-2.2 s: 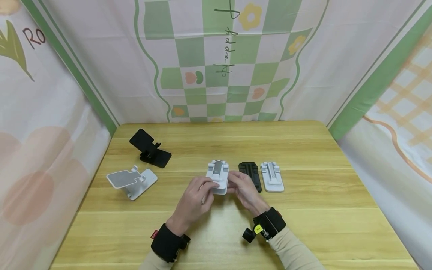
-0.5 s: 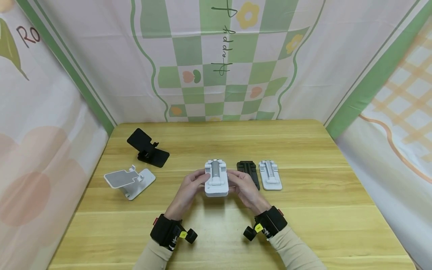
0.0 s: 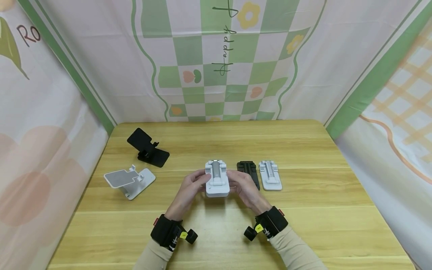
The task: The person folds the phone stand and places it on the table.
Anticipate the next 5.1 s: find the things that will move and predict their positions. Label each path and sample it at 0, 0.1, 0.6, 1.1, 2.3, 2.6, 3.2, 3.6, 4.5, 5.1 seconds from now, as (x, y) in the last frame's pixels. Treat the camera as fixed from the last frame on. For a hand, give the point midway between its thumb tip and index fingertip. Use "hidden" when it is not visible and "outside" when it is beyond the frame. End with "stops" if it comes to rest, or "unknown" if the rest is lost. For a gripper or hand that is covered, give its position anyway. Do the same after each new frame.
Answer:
white folding phone stand: (217, 178) (217, 178) (217, 179) (217, 180) (218, 181) (222, 181) (257, 176) (281, 174) (292, 175) (292, 175)
left hand: (216, 173) (217, 173) (217, 173) (217, 174) (217, 176) (215, 177) (197, 179) (171, 171) (127, 180) (117, 175)
right hand: (232, 173) (232, 174) (231, 174) (231, 176) (231, 176) (237, 175) (272, 170) (298, 168) (308, 168) (306, 167)

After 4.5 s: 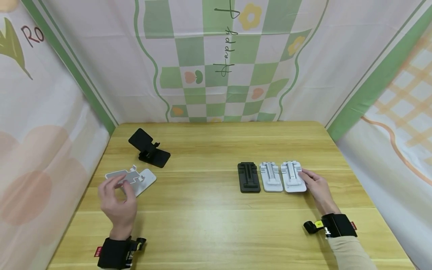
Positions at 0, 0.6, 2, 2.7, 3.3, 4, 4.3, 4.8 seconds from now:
white folding phone stand: (135, 181) (135, 181) (133, 180) (133, 181) (134, 180) (146, 168) (156, 163) (172, 161)
left hand: (128, 180) (118, 175) (124, 179) (126, 179) (126, 179) (140, 168) (149, 163) (165, 160)
right hand: (309, 170) (307, 168) (308, 173) (308, 174) (319, 166) (289, 159) (272, 160) (250, 165)

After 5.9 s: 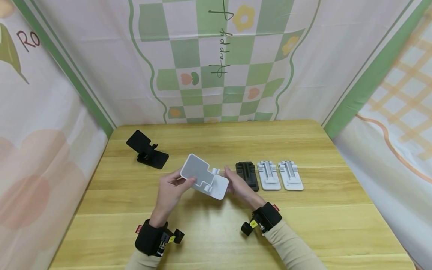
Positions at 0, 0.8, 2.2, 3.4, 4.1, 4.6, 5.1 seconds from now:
white folding phone stand: (205, 177) (212, 192) (211, 184) stops
left hand: (200, 174) (208, 185) (216, 173) (216, 172) (216, 171) (215, 170) (216, 166)
right hand: (227, 174) (222, 189) (221, 180) stops

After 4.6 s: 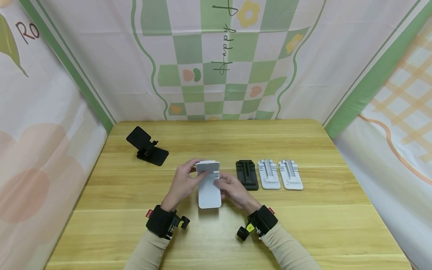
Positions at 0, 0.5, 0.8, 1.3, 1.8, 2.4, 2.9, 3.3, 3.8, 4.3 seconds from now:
white folding phone stand: (209, 184) (211, 183) (211, 182) (212, 180) (214, 176) stops
left hand: (216, 168) (217, 164) (214, 163) (214, 168) (218, 175) (221, 181) (221, 183) (222, 183) (211, 165) (215, 170)
right hand: (219, 181) (221, 180) (223, 179) (225, 176) (227, 173) stops

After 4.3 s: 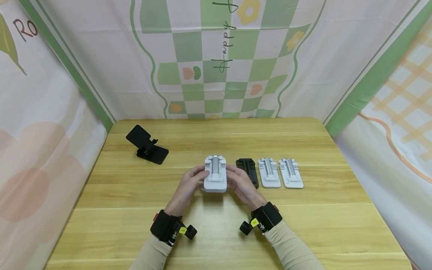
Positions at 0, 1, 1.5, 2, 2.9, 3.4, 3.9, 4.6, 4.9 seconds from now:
white folding phone stand: (215, 174) (214, 174) (215, 174) (217, 174) (224, 171) stops
left hand: (215, 169) (215, 171) (215, 172) (215, 172) (225, 169) (224, 171) (220, 166) (168, 132) (144, 127)
right hand: (229, 169) (228, 171) (228, 171) (237, 161) (256, 154) (258, 153) (257, 153) (252, 155) (254, 155)

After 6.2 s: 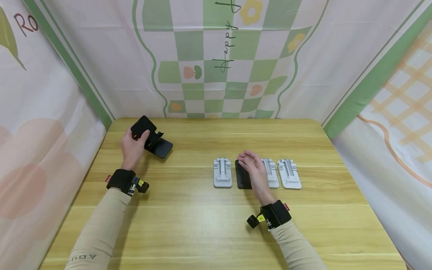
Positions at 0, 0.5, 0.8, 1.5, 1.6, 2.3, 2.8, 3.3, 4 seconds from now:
black folding phone stand: (152, 137) (174, 137) (191, 145) (208, 164) (209, 165) stops
left hand: (150, 129) (175, 126) (194, 133) (217, 151) (218, 152) (217, 153) (217, 158) stops
right hand: (253, 154) (241, 155) (233, 156) (225, 164) (223, 166) (221, 170) (221, 170) (221, 172) (220, 174)

